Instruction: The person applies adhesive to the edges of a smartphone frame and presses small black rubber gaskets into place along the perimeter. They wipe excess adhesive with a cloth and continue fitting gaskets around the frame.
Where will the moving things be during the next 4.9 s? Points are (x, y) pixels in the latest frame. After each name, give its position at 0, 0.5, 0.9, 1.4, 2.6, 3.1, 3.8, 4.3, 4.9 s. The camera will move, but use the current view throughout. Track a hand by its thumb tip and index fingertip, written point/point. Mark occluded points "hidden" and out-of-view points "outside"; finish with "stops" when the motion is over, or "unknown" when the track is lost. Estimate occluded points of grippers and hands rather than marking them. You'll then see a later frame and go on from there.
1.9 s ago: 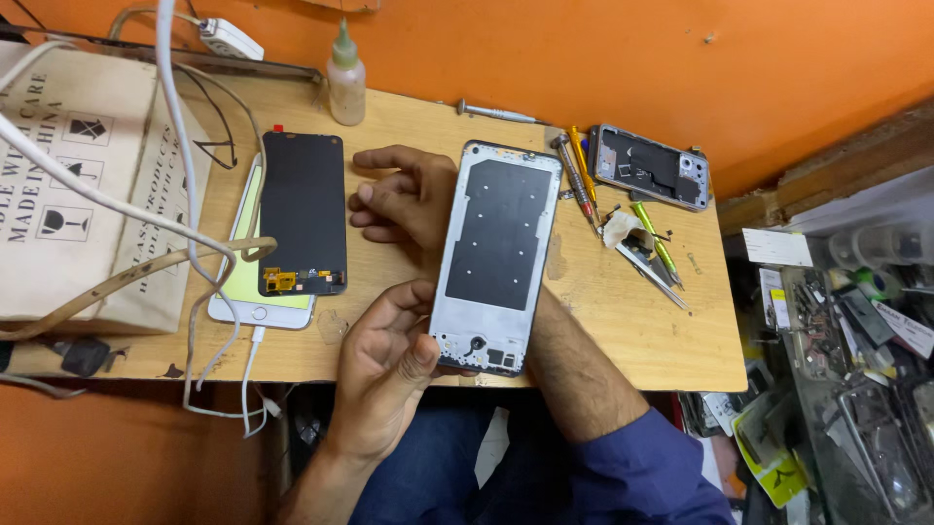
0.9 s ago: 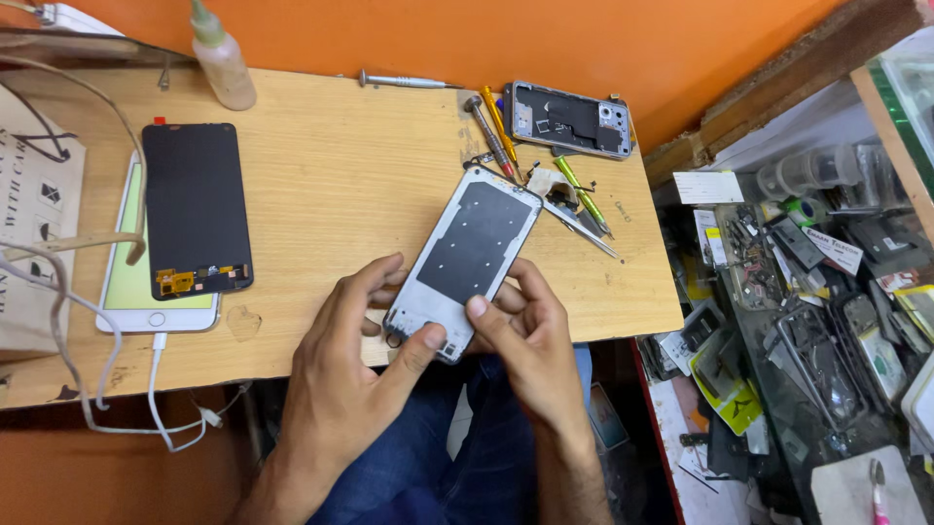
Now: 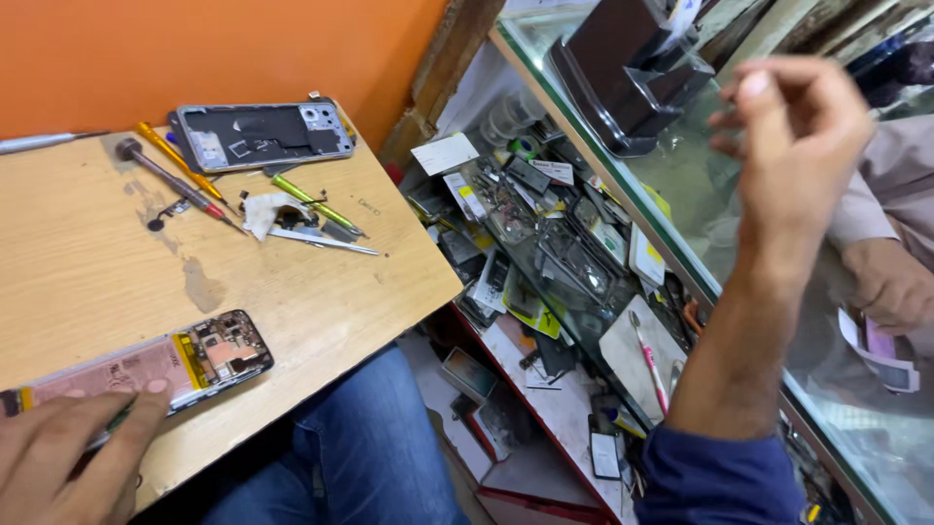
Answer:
silver smartphone midframe with black panel: (139, 376) (186, 395) (195, 389) (195, 392) (160, 401) (154, 396) (159, 390) (163, 393) (184, 398)
piece of clear tape: hidden hidden (696, 41) (717, 67) (256, 320) (249, 325) hidden hidden hidden
left hand: (138, 425)/(163, 387) (193, 442)/(178, 388) (199, 449)/(195, 383) (201, 448)/(195, 384) (220, 443)/(177, 357) (236, 450)/(200, 355) (240, 445)/(203, 360) (236, 451)/(204, 357) (252, 418)/(180, 342)
right hand: (748, 86)/(742, 84) (700, 57)/(689, 67) (721, 44)/(713, 45) (742, 68)/(730, 71) (252, 335)/(260, 325) (254, 331)/(265, 318) (229, 319)/(216, 299) (277, 393)/(264, 319) (260, 348)/(265, 331)

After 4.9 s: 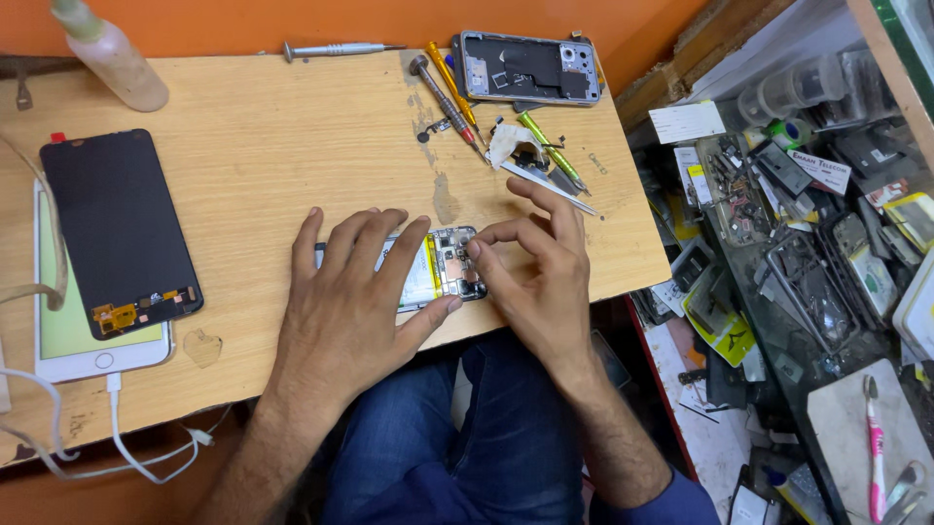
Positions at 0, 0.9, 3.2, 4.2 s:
silver smartphone midframe with black panel: (409, 271) (417, 266) hidden (307, 237)
dark blue rectangular pad: hidden hidden outside (374, 229)
left hand: (453, 309)/(417, 222) (442, 293)/(421, 230) unknown
right hand: (474, 251)/(483, 236) (625, 433)/(632, 436) outside (364, 364)/(385, 192)

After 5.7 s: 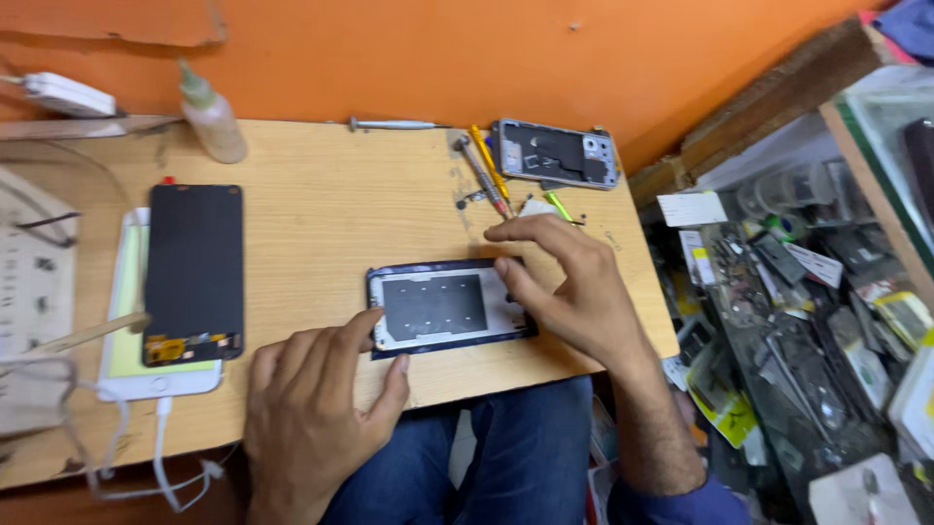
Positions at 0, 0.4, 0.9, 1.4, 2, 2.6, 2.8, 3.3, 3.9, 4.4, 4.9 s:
silver smartphone midframe with black panel: (448, 306) (429, 318) (455, 308) (450, 298) (447, 289) (446, 289) (447, 289) (447, 288) (450, 288) (453, 287) (463, 296)
dark blue rectangular pad: (450, 305) (450, 305) (456, 307) (451, 287) (445, 279) (444, 279) (445, 279) (445, 279) (447, 280) (451, 283) (463, 292)
squeeze bottle with green needle cap: (213, 122) (220, 102) (535, 195) (498, 291) (469, 259) (471, 259) (471, 255) (474, 252) (493, 252) (538, 256) (586, 256)
left hand: (400, 357)/(370, 307) (429, 370)/(367, 294) (412, 368)/(355, 268) (412, 357)/(348, 283) (411, 345)/(353, 286) (411, 337)/(352, 283) (411, 337)/(352, 283) (411, 336)/(352, 282) (413, 336)/(352, 283) (413, 335)/(355, 281) (420, 349)/(362, 286)
right hand: (495, 264)/(490, 230) (202, 134)/(222, 53) (521, 226)/(532, 154) (498, 317)/(510, 269) (476, 283)/(470, 235) (474, 278)/(469, 236) (475, 275)/(468, 232) (476, 272)/(471, 228) (494, 270)/(489, 228) (536, 274)/(536, 232) (583, 273)/(587, 232)

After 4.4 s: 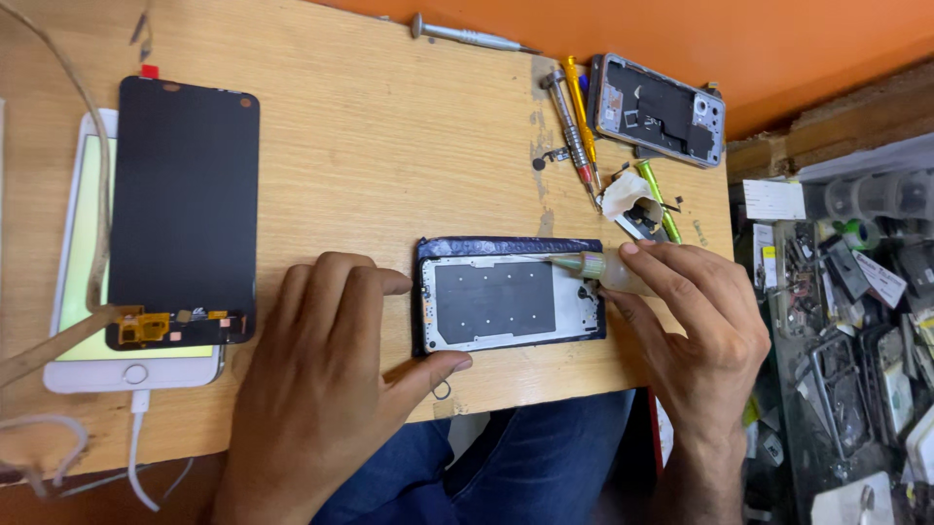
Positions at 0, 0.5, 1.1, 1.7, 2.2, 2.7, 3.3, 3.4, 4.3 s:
silver smartphone midframe with black panel: (511, 299) (514, 303) (515, 300) (517, 300) (522, 301) (521, 313) (515, 323) (525, 321) (524, 308)
dark blue rectangular pad: (509, 293) (515, 297) (518, 296) (520, 296) (525, 297) (521, 308) (514, 318) (526, 317) (525, 305)
squeeze bottle with green needle cap: (620, 271) (670, 279) (701, 291) (705, 300) (709, 326) (502, 131) (298, 27) stops
left hand: (456, 362)/(391, 286) (457, 368)/(395, 282) (459, 370)/(398, 283) (463, 367)/(399, 283) (470, 365)/(408, 282) (474, 389)/(421, 241) (481, 390)/(440, 271) (481, 389)/(436, 271) (478, 376)/(434, 265)
right hand: (614, 293)/(634, 248) (670, 299)/(697, 256) (699, 311)/(733, 272) (698, 320)/(740, 283) (701, 344)/(745, 309) (499, 187)/(528, 119) (447, 120)/(470, 62) (592, 156)/(604, 129) (717, 285)/(719, 281)

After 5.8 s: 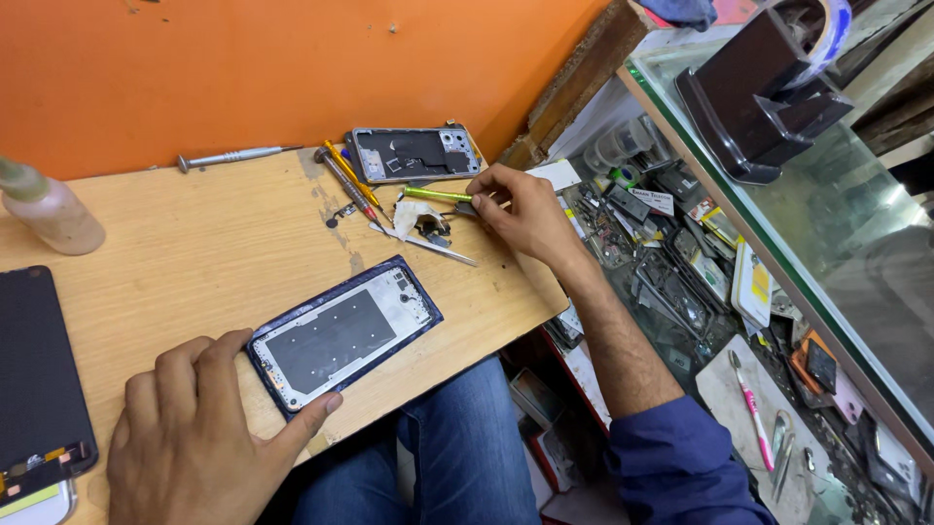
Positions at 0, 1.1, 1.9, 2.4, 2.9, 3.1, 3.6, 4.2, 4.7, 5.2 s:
silver smartphone midframe with black panel: (344, 335) (340, 334) (346, 330) (346, 329) (336, 330) (345, 334) (371, 353) (372, 352) (370, 350) (364, 347)
dark blue rectangular pad: (344, 332) (340, 331) (346, 327) (346, 327) (337, 328) (345, 330) (366, 348) (366, 346) (364, 343) (358, 341)
green screwdriver: (442, 195) (442, 193) (435, 198) (411, 198) stops
small gray scraper blade: hidden hidden hidden hidden (503, 282) (446, 290) (407, 279) stops
left hand: (325, 409)/(232, 336) (320, 409)/(224, 338) (327, 404)/(234, 336) (326, 409)/(235, 335) (321, 405)/(239, 326) (329, 415)/(254, 335) (355, 455)/(285, 368) (354, 453)/(291, 368) (353, 446)/(297, 364) (346, 440)/(293, 353)
right hand: (475, 202)/(477, 192) (475, 196)/(477, 180) (473, 192)/(464, 187) (496, 194)/(471, 183) (512, 275)/(510, 255) (460, 291)/(460, 265) (415, 280)/(417, 257) (408, 267)/(414, 256) (401, 267)/(409, 260) (398, 263)/(405, 261)

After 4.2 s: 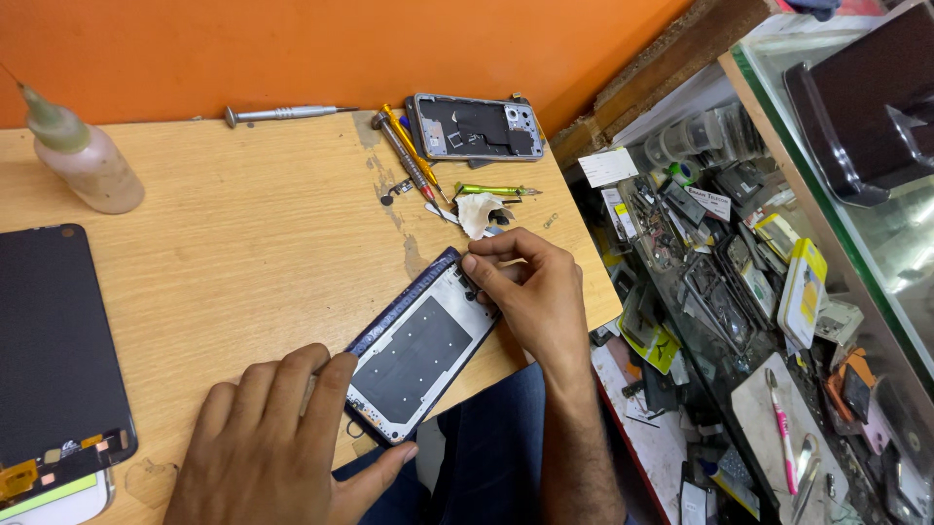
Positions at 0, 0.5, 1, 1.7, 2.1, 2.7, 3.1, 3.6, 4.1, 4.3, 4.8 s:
silver smartphone midframe with black panel: (420, 350) (420, 349) (418, 349) (415, 347) (409, 349) (408, 349) (408, 347) (407, 344) (407, 347) (407, 346) (363, 371)
dark blue rectangular pad: (414, 343) (414, 340) (412, 342) (409, 340) (404, 342) (404, 342) (403, 340) (402, 339) (402, 340) (402, 340) (360, 363)
small gray scraper blade: (464, 273) (462, 273) (459, 276) (455, 274) (444, 280) (439, 283) (429, 289) (426, 294) (423, 298) (428, 294) (420, 313)
left hand: (395, 457)/(333, 358) (395, 452)/(341, 356) (391, 448)/(343, 349) (391, 451)/(340, 353) (389, 449)/(338, 351) (385, 447)/(335, 351) (387, 448)/(335, 349) (388, 446)/(336, 346) (388, 448)/(335, 347) (389, 448)/(336, 346) (395, 436)/(335, 357)
right hand: (468, 262)/(474, 249) (462, 261)/(469, 253) (458, 256)/(464, 253) (453, 259)/(456, 255) (446, 262)/(451, 259) (439, 268)/(443, 266) (435, 273)/(440, 270) (429, 276)/(435, 273) (423, 284)/(430, 282) (435, 278)/(439, 274) (428, 328)/(434, 297)

